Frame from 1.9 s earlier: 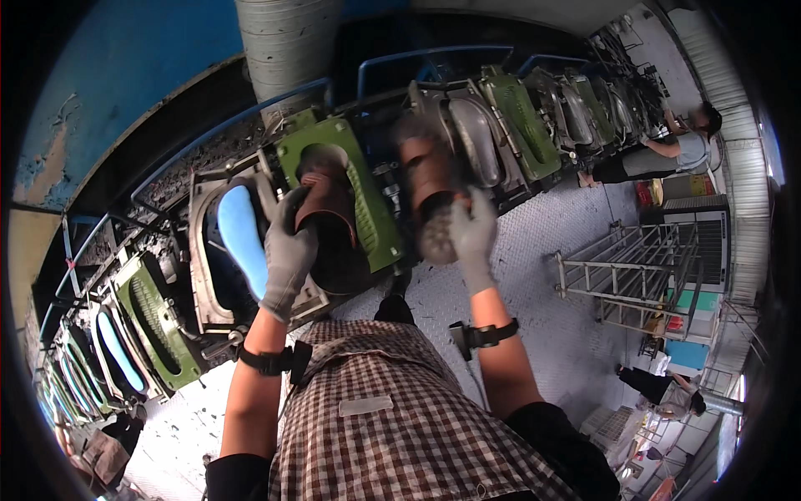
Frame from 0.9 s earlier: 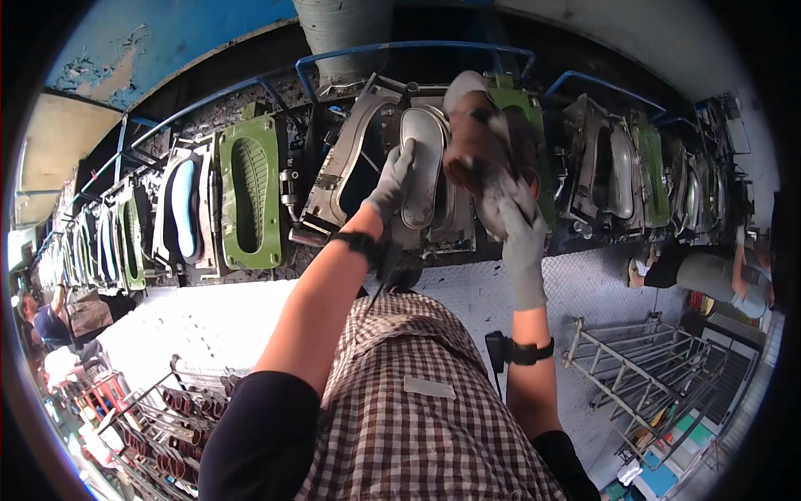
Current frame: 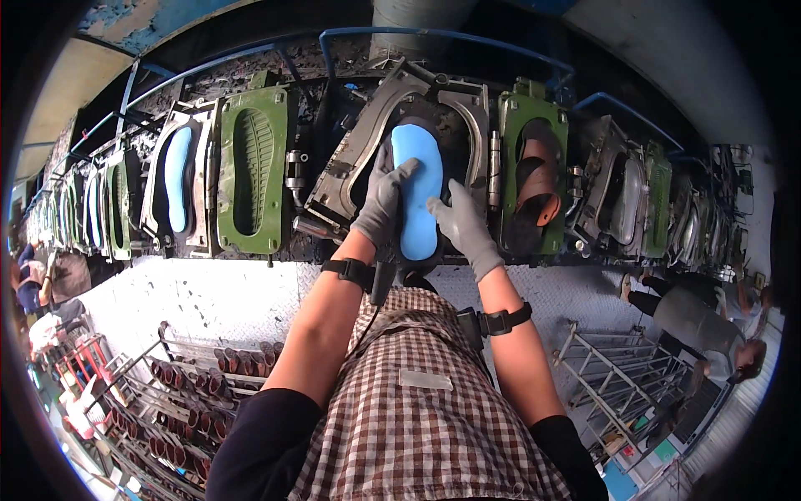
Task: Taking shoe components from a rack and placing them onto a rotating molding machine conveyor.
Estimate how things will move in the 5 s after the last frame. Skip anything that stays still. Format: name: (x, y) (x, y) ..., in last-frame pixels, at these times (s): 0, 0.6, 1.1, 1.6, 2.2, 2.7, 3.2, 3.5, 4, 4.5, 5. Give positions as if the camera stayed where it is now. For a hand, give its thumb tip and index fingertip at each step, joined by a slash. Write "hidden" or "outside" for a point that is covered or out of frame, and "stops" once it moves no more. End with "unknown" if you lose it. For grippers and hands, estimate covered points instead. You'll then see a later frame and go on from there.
brown sandal upper with blue insole: (417, 190) (442, 164) (409, 171) stops
brown sandal upper with blue insole: (534, 182) (534, 182) (572, 184) (646, 225) (606, 189) (586, 222) (592, 191) (589, 177) stops
left hand: (420, 160)/(403, 136) (446, 155)/(416, 131) (572, 197)/(570, 163) (621, 187)/(608, 182) (597, 270)/(598, 260) (613, 210)/(607, 206) (617, 196)/(598, 176) (589, 263)/(580, 244) (477, 378)/(467, 375) (400, 429)/(399, 426) (360, 433)/(364, 424)
right hand: (432, 204)/(453, 181) (470, 182)/(480, 154) (580, 237)/(595, 221) (655, 240)/(654, 231) (608, 233)/(609, 225) (607, 226)/(611, 207) (627, 202)/(629, 185) (621, 244)/(621, 229) (574, 293)/(563, 288) (416, 402)/(403, 397) (334, 432)/(319, 431)

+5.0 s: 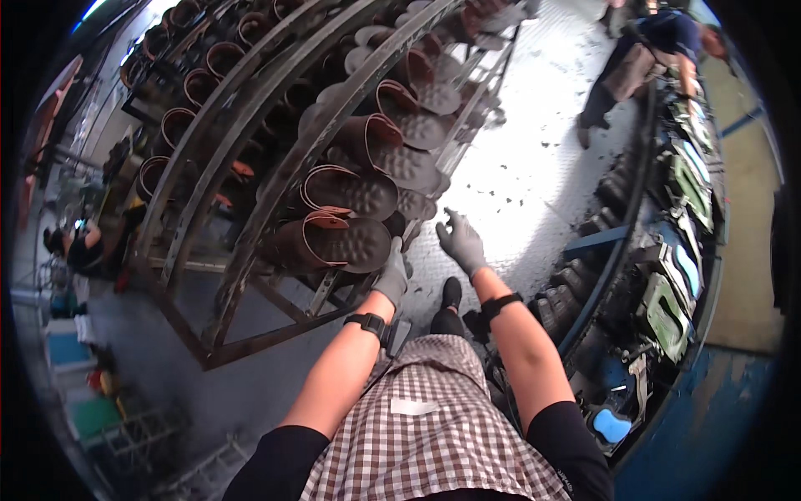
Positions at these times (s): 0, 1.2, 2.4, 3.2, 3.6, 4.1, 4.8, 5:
brown sandal upper with blue insole: hidden (372, 273) outside outside outside outside stops
brown sandal upper with blue insole: hidden (458, 297) outside outside stops
brown sandal upper with blue insole: hidden (486, 313) outside outside stops
left hand: (395, 237)/(395, 243) (357, 274)/(350, 263) outside outside outside outside outside outside
right hand: (438, 226)/(448, 209) (468, 322)/(473, 322) outside outside outside outside outside outside

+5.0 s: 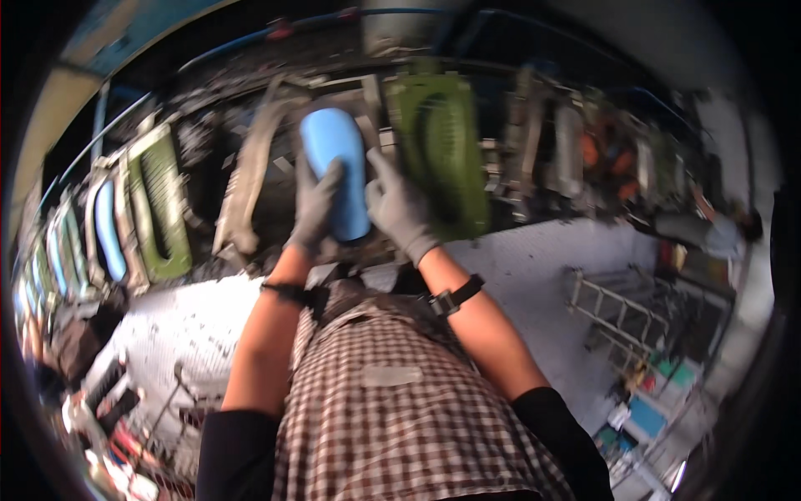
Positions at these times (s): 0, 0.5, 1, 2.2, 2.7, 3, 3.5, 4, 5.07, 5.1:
brown sandal upper with blue insole: (596, 144) (593, 139) (616, 129) (566, 154) (578, 148) stops
brown sandal upper with blue insole: (621, 157) (621, 157) (621, 157) (621, 157) (621, 157) (609, 156) (659, 173) (666, 147) (641, 164) (641, 165)
brown sandal upper with blue insole: (629, 186) (629, 186) (629, 186) (629, 186) (629, 186) (635, 179) (679, 175) stops
silver metal shoe last: (567, 150) (567, 150) (548, 159) hidden hidden hidden hidden hidden hidden hidden
silver metal shoe last: hidden (646, 164) (646, 164) (646, 164) (646, 164) (646, 164) (646, 164) (635, 177) hidden hidden
left hand: (341, 164)/(322, 145) (507, 194)/(487, 153) (556, 149)/(544, 143) (562, 138)/(546, 133) (582, 165)/(579, 134) (593, 149)/(585, 144) (645, 180)/(635, 162) (633, 159)/(627, 161) (634, 145)/(617, 129) (633, 143)/(617, 129)
right hand: (373, 183)/(375, 155) (580, 161)/(593, 161) (612, 149)/(612, 143) (571, 156)/(579, 136) (621, 185)/(640, 174) (640, 197)/(645, 186) (658, 199)/(657, 188) (653, 168)/(655, 158) (641, 167)/(643, 154) (641, 165)/(644, 152)

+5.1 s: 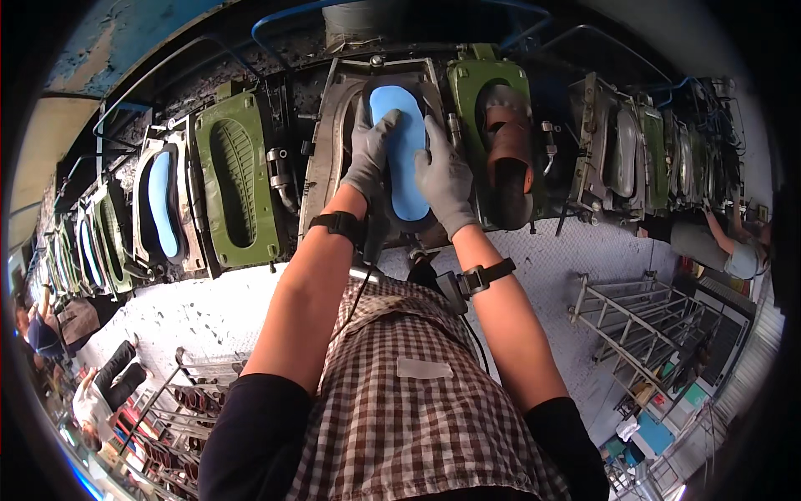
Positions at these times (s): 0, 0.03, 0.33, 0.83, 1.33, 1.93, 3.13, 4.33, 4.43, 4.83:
brown sandal upper with blue insole: (507, 153) (507, 153) (507, 153) (646, 166) (689, 152) (630, 167) (581, 249) stops
silver metal shoe last: (625, 150) (625, 150) (625, 150) (614, 151) (607, 151) hidden hidden hidden hidden hidden
left hand: (401, 116)/(377, 97) (399, 113)/(375, 97) (441, 176)/(401, 131) (616, 195)/(611, 158) (614, 146)/(601, 138) (597, 157)/(585, 159) (617, 222)/(600, 200) (364, 495)/(368, 485) (361, 498)/(366, 486) (382, 494)/(392, 486)
right hand: (421, 156)/(431, 125) (421, 152)/(429, 120) (494, 184)/(508, 154) (631, 212)/(636, 201) (667, 162)/(669, 157) (624, 207)/(621, 192) (618, 183)/(613, 168) (363, 453)/(353, 457) (341, 465)/(330, 467) (328, 492)/(314, 497)

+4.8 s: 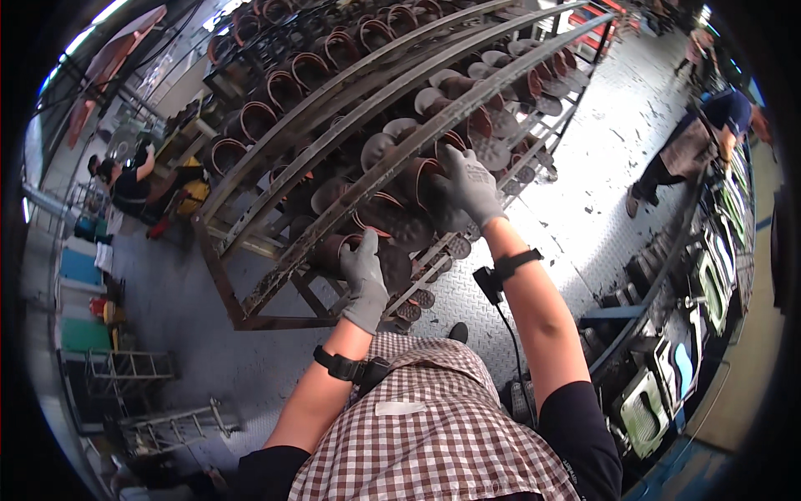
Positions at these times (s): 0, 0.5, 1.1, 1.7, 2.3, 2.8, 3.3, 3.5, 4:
brown sandal upper with blue insole: (357, 259) (359, 260) (399, 420) outside outside outside outside outside outside
brown sandal upper with blue insole: (390, 222) (382, 278) (391, 444) outside outside stops
brown sandal upper with blue insole: (432, 190) (411, 256) outside outside outside stops
brown sandal upper with blue insole: (461, 160) (428, 227) outside outside outside outside stops
left hand: (369, 226)/(355, 227) (365, 259)/(365, 248) (391, 425)/(403, 419) outside outside outside outside outside outside
right hand: (439, 178)/(449, 152) (425, 261)/(433, 239) outside outside outside outside outside outside outside

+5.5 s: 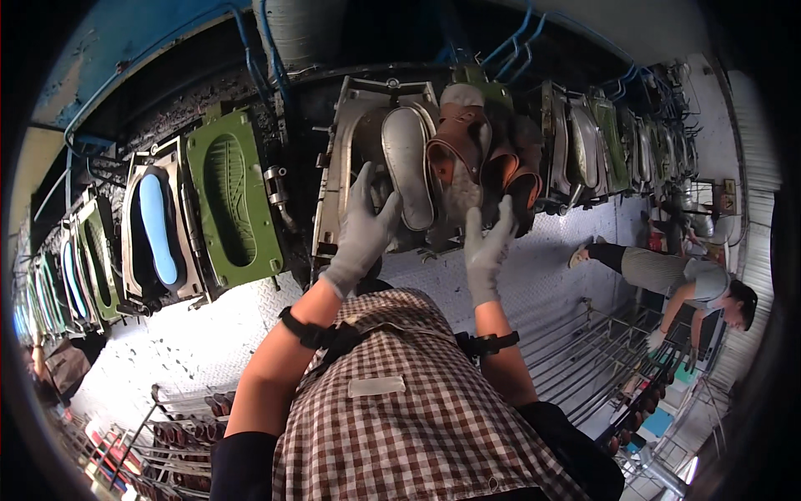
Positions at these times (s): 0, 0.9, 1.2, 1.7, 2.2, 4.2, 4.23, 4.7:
brown sandal upper with blue insole: (458, 148) (398, 99) (396, 132) (403, 188) (409, 162) (521, 161) stops
brown sandal upper with blue insole: (498, 157) (498, 157) (498, 157) (498, 157) (498, 157) (611, 143) (611, 144) (598, 173)
silver metal shoe last: (408, 167) (398, 180) (402, 215) hidden hidden hidden hidden hidden
silver metal shoe last: (584, 144) (584, 144) (584, 144) (584, 144) (584, 144) (583, 183) (581, 183) hidden
left hand: (393, 193)/(366, 163) (409, 176)/(401, 164) (410, 193)/(395, 181) (393, 166)/(390, 170) (401, 141)/(393, 134) (553, 159)/(549, 161) (552, 163)/(545, 165) (571, 150)/(549, 140)
right hand: (471, 211)/(507, 196) (398, 148)/(384, 142) (398, 192)/(388, 187) (417, 195)/(421, 171) (419, 167)/(427, 139) (587, 167)/(583, 157) (589, 171)/(584, 161) (571, 182)/(569, 167)

